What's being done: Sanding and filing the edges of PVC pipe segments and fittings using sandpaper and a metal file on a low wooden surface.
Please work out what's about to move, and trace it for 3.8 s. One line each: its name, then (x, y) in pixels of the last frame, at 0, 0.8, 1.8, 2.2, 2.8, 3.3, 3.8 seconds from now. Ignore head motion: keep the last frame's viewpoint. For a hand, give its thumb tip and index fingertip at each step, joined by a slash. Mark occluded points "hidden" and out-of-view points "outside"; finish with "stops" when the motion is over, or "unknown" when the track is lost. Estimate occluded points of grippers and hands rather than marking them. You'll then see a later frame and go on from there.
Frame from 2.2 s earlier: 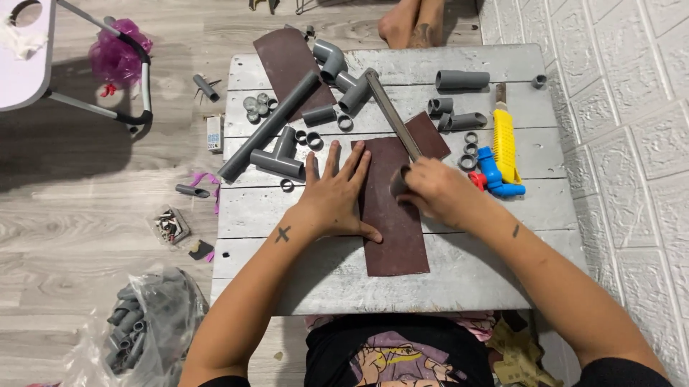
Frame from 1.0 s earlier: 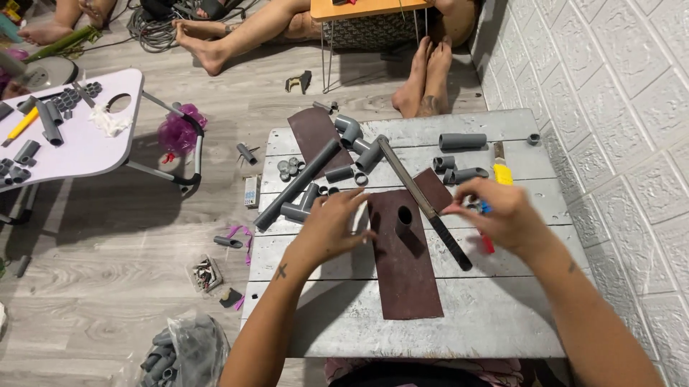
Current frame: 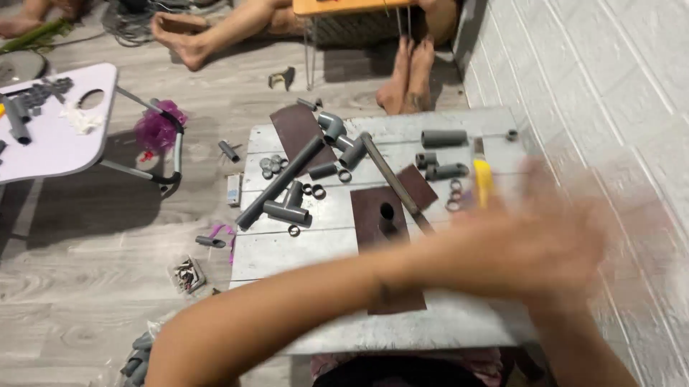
left hand: (471, 206)/(547, 164) (505, 239)/(558, 236) (361, 233)/(371, 196) (388, 282)/(371, 202) stops
right hand: (612, 218)/(627, 206) (606, 163)/(534, 124) (389, 229)/(378, 206) (389, 232)/(385, 211) (388, 242)/(387, 219) (381, 244)/(379, 223) (385, 244)/(379, 222)

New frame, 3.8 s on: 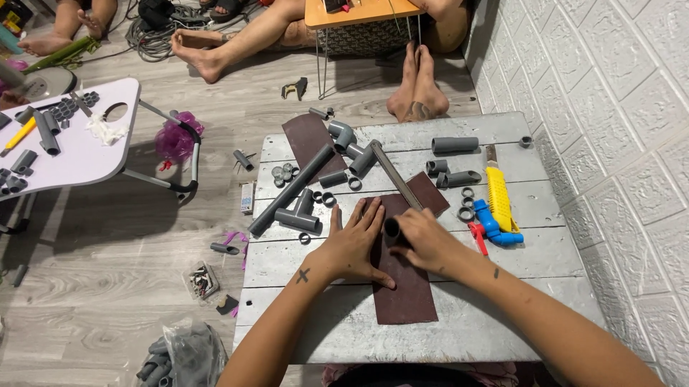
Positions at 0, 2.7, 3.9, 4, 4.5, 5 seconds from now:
short gray PVC pipe segment: (393, 230) (408, 233) (397, 240) (402, 234) (406, 240) (400, 238)
left hand: (399, 292)/(383, 210) outside (387, 276)/(384, 212) stops
right hand: (397, 252)/(390, 230) (403, 257)/(400, 229) (393, 259)/(395, 242) (399, 256)/(399, 239) (403, 260)/(399, 245) (401, 257)/(395, 241)

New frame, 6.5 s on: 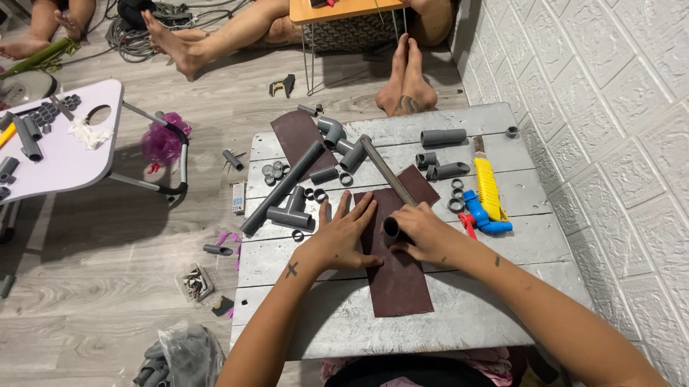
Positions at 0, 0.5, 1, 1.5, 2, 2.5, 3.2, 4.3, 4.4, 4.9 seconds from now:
short gray PVC pipe segment: (392, 230) (397, 235) (392, 228) (399, 226) (393, 202) (391, 203) (387, 208) (384, 208) (383, 203) (390, 205)
left hand: (380, 267)/(375, 203) (380, 266)/(375, 202) (380, 266)/(375, 202) (379, 265)/(375, 203) (378, 253)/(366, 179) (385, 218)/(389, 189) (380, 223)/(387, 198) (381, 221)/(387, 198) (379, 217)/(385, 194) (386, 215)/(392, 191)
right hand: (393, 249)/(390, 235) (397, 255)/(394, 242) (395, 246)/(393, 234) (397, 248)/(395, 231) (396, 230)/(399, 205) (401, 215)/(400, 191) (403, 210)/(397, 199) (414, 200)/(413, 199) (429, 188)/(418, 174) (399, 213)/(399, 205)

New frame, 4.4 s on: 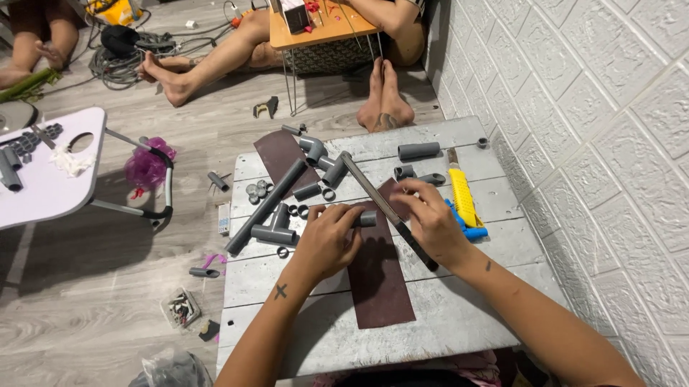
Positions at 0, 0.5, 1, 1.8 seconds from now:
short gray PVC pipe segment: (363, 219) (369, 221) (355, 212) (350, 207)
left hand: (360, 233)/(365, 211) (366, 230)/(370, 208) (353, 221)/(357, 203) (347, 218)/(348, 200)
right hand: (404, 203)/(393, 190) (378, 228)/(378, 220) (411, 202)/(397, 181) (396, 210)/(414, 203)

